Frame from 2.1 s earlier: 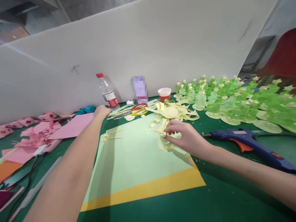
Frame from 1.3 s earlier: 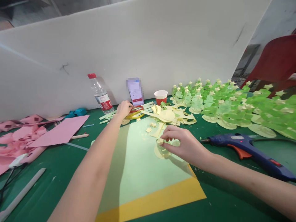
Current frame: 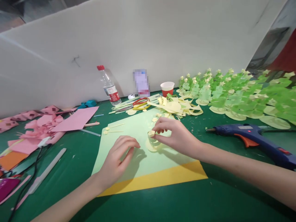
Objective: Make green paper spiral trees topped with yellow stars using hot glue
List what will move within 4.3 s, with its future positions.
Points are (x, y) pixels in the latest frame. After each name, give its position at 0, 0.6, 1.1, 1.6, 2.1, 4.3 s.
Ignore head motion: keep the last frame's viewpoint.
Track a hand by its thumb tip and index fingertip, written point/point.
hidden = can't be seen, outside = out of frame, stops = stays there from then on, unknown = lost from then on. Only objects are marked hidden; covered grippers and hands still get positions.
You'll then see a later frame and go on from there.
pale green paper spiral tree with yellow star: (153, 139) (146, 141) stops
scissors with red and yellow handles: (134, 105) (134, 105) (134, 105) (134, 105) (133, 107) (187, 159)
left hand: (133, 149)/(141, 150) (145, 140)/(146, 138) (144, 140)/(145, 141) stops
right hand: (152, 135)/(152, 139) (148, 139)/(145, 142) (156, 130)/(145, 129) (141, 100)/(141, 98) (140, 105)/(140, 103) (178, 122)/(184, 128)

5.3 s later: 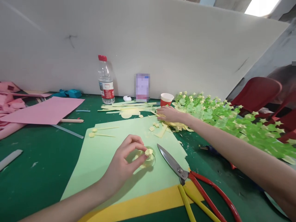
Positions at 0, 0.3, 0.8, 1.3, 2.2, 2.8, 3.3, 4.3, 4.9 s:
pile of yellow paper scraps: (175, 121) (182, 127) (180, 120) stops
pair of thin sticks with yellow stars: (99, 133) (99, 133) (99, 133) (99, 133) (99, 133) (99, 133) (99, 133) (96, 133) (105, 113)
bunch of pale green paper strips: (129, 106) (129, 106) (129, 106) (127, 107) (128, 107) (121, 108) (123, 107) (128, 107) (128, 107)
yellow paper disc: (126, 114) (126, 114) (126, 114) (126, 114) (126, 114) (126, 115) (132, 108) stops
right hand: (158, 120)/(157, 116) (167, 122)/(167, 119) (155, 116)/(154, 113) (145, 104)/(146, 102) (140, 103)/(141, 101) (125, 114)/(126, 112) (132, 107)/(132, 104) (99, 137)/(103, 127) (107, 117)/(110, 115)

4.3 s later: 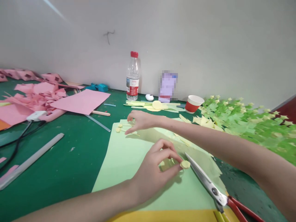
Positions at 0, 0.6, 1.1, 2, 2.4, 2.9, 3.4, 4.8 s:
scissors with red and yellow handles: (222, 201) (222, 201) (222, 201) (223, 203) (224, 204) (201, 122) (155, 105) (154, 106)
pair of thin sticks with yellow stars: (123, 128) (132, 110) (143, 103) stops
right hand: (126, 132)/(128, 123) (133, 114)/(134, 111) (144, 102)/(146, 101) unknown

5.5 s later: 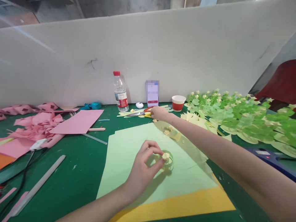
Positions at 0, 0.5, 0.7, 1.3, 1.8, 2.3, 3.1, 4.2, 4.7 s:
right hand: (150, 119)/(151, 116) (153, 116)/(154, 115) (171, 136)/(169, 139) (171, 135)/(165, 136) (152, 125)/(151, 122) (165, 135)/(163, 136) (173, 155)/(170, 156) (169, 157)/(166, 160) (171, 156)/(168, 159)

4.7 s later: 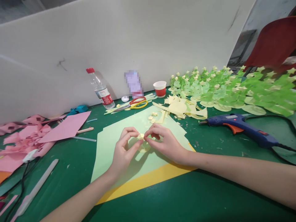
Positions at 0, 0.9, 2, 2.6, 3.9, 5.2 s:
left hand: (140, 139)/(141, 141) (138, 138)/(141, 140) (137, 138)/(141, 137) (138, 137)/(140, 138) (140, 142)/(139, 131) (140, 146)/(145, 151)
right hand: (147, 137)/(144, 141) (145, 139)/(141, 141) (143, 140)/(141, 143) (154, 126)/(151, 127) (146, 141)/(145, 144) (145, 143)/(148, 145)

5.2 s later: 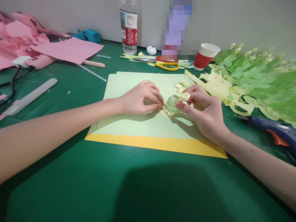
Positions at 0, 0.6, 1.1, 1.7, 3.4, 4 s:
pale green paper spiral tree with yellow star: (175, 105) (174, 104) (174, 102) (178, 100) stops
left hand: (162, 107)/(163, 115) (162, 103)/(163, 108) (161, 100)/(165, 105) (145, 49)/(144, 47) (142, 56)/(142, 54) unknown

